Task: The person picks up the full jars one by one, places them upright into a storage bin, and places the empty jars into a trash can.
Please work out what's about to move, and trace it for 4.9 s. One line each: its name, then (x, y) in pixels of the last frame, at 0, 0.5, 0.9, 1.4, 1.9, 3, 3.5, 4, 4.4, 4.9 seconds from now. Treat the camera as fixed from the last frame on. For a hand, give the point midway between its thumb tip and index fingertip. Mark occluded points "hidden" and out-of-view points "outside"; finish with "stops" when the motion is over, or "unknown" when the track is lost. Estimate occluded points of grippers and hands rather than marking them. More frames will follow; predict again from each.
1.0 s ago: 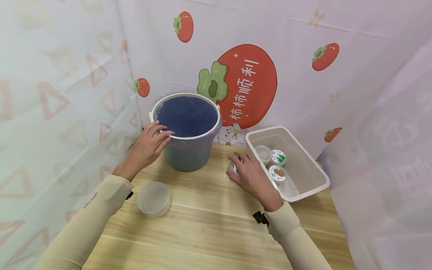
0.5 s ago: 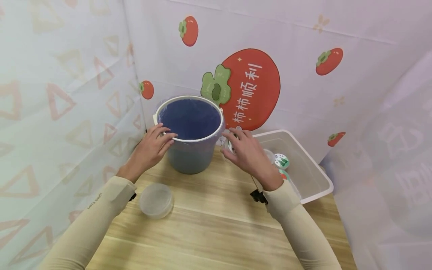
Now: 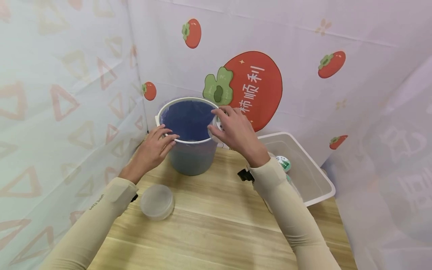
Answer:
small clear jar with white printed lid: (217, 125) (203, 121) (199, 127) hidden hidden hidden hidden hidden hidden hidden
wide round translucent plastic jar: (157, 202) (157, 202) (157, 202) (157, 202) (157, 202) (157, 202) (157, 202) (157, 202) (162, 201) (156, 186)
right hand: (210, 120) (198, 114) (195, 121) (195, 122) (197, 131) (201, 140) stops

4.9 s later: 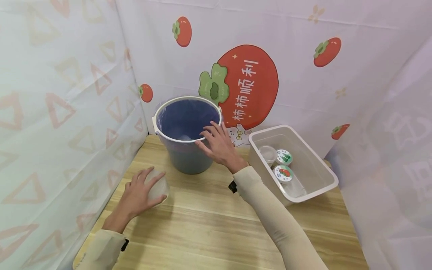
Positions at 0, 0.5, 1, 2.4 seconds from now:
wide round translucent plastic jar: (155, 187) (153, 162) (161, 139) (180, 125)
left hand: (164, 185) (161, 163) (167, 140) (187, 120)

